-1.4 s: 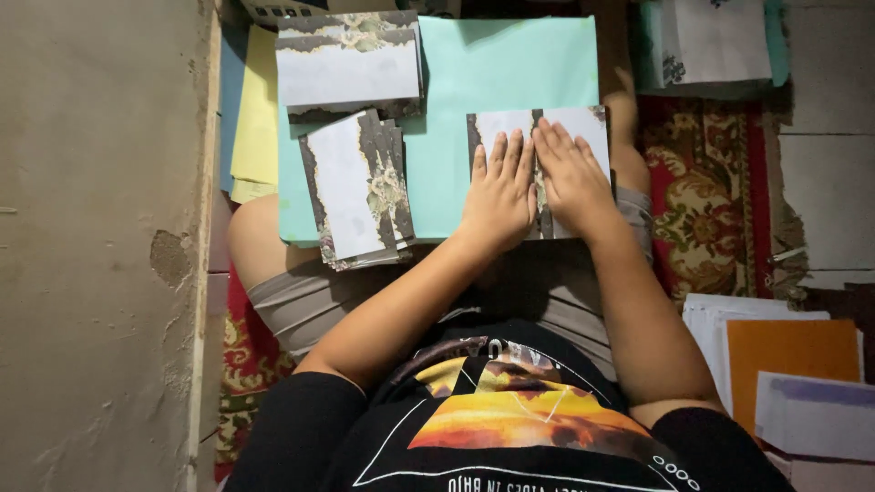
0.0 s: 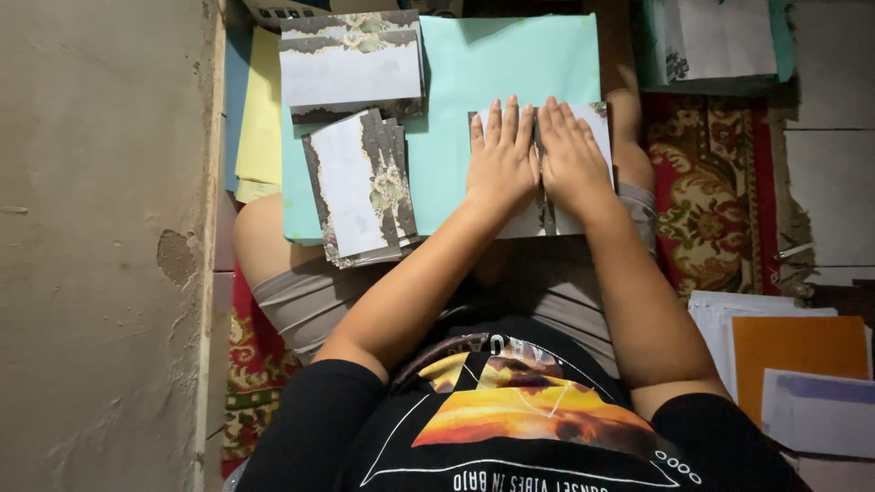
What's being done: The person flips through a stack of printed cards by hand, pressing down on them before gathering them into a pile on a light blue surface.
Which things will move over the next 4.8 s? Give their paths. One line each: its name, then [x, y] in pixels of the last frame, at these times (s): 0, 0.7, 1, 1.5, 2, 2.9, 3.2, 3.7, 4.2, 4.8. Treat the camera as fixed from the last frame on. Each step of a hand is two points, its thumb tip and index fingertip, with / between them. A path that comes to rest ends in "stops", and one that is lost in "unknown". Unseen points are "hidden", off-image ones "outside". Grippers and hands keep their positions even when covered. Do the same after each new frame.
left hand: [532, 148]/[529, 109] [528, 149]/[520, 107] [531, 149]/[521, 107] [530, 150]/[521, 107] [528, 151]/[519, 109] [541, 158]/[540, 114] [529, 179]/[528, 133] [528, 175]/[521, 131] [539, 151]/[536, 110] [532, 156]/[517, 115]
right hand: [547, 153]/[541, 107] [551, 150]/[542, 103] [559, 222]/[545, 173] [554, 193]/[537, 143] [549, 158]/[535, 111] [555, 217]/[550, 171] [544, 159]/[536, 117] [557, 171]/[537, 125] [555, 220]/[548, 172] [556, 226]/[549, 180]

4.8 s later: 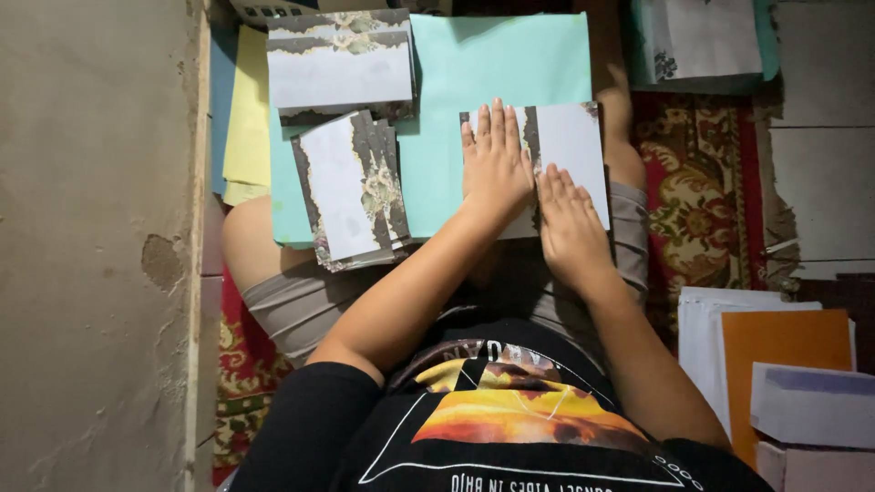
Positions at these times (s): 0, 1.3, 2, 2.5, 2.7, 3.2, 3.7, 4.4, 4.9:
white card with dark ornate border: [500, 174] [499, 173] [506, 169] [511, 163] [513, 167] [359, 187] stops
left hand: [523, 152]/[508, 111] [521, 153]/[507, 110] [531, 201]/[538, 175] [533, 240]/[554, 185] [503, 230]/[546, 176] [380, 242]/[398, 205] [535, 198]/[538, 176] [548, 167]/[548, 158] [543, 183]/[539, 156]
right hand: [547, 221]/[540, 175] [541, 170]/[537, 126] [548, 142]/[540, 110] [577, 137]/[555, 111] [570, 138]/[555, 118] [557, 147]/[549, 123] [606, 172]/[620, 144] [600, 189]/[577, 156] [672, 157]/[633, 136]

